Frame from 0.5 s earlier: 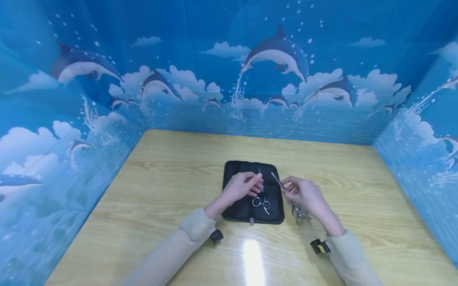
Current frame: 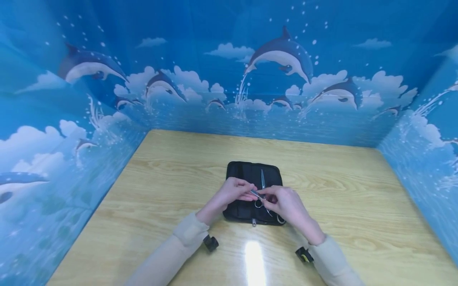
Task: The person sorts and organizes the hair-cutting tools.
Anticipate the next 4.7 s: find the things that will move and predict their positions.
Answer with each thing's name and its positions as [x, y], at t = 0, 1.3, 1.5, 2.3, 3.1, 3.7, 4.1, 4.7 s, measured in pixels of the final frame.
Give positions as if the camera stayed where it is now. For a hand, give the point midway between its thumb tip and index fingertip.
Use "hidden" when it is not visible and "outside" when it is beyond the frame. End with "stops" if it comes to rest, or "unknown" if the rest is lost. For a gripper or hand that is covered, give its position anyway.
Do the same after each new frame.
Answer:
silver thinning scissors: [266, 202] [263, 180] [264, 180] [281, 165] [280, 162] [273, 168] [274, 171] [273, 176]
left hand: [255, 188] [244, 178] [247, 182] [231, 175] [241, 193] unknown
right hand: [260, 198] [280, 175] [280, 173] [295, 152] [281, 145] [273, 152] [272, 155] [268, 159]

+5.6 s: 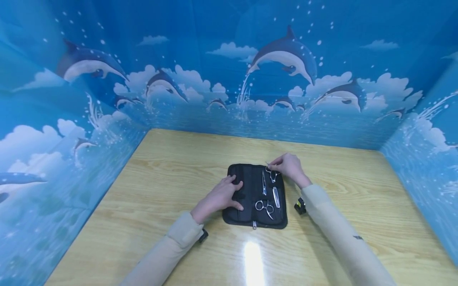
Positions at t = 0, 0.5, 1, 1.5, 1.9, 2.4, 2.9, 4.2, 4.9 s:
right hand: [269, 166] [270, 168] [271, 170] [271, 172] [274, 167] [281, 175] [281, 175] [283, 189] [283, 191]

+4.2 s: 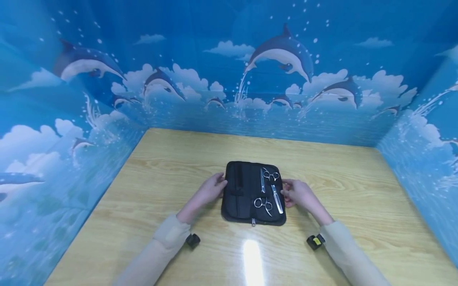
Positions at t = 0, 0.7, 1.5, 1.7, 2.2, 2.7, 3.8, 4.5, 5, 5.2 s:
black zippered scissor case: [253, 193] [253, 191] [261, 191] [261, 190] [261, 190] [261, 189] [253, 183] stops
left hand: [224, 177] [228, 172] [259, 177] [266, 185] [271, 207] [265, 208] [231, 185] [222, 169] [219, 169] [218, 170]
right hand: [281, 187] [281, 188] [280, 189] [279, 190] [277, 191] [271, 170] [273, 186] [271, 189] [269, 187] [267, 187]

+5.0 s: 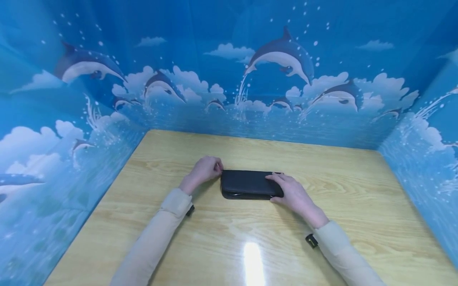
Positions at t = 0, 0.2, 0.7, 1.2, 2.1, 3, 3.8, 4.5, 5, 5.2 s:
left hand: [219, 171] [218, 172] [216, 175] [214, 179] [215, 192] [226, 200] [240, 201] [250, 201] [249, 197] [248, 195]
right hand: [269, 189] [267, 190] [267, 189] [267, 189] [267, 189] [267, 189] [267, 189] [267, 189] [255, 197] [250, 199]

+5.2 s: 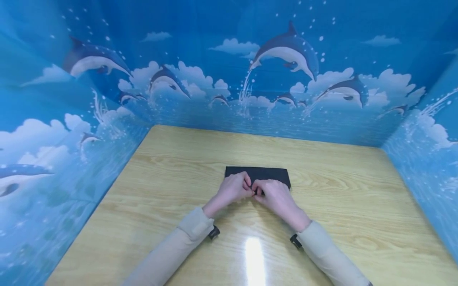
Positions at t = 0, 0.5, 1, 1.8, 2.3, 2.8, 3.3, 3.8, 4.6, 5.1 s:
left hand: [251, 191] [249, 180] stops
right hand: [253, 194] [257, 194] [259, 195] [264, 195] [272, 196] [278, 196] [286, 196] [288, 195] [292, 185] [291, 178]

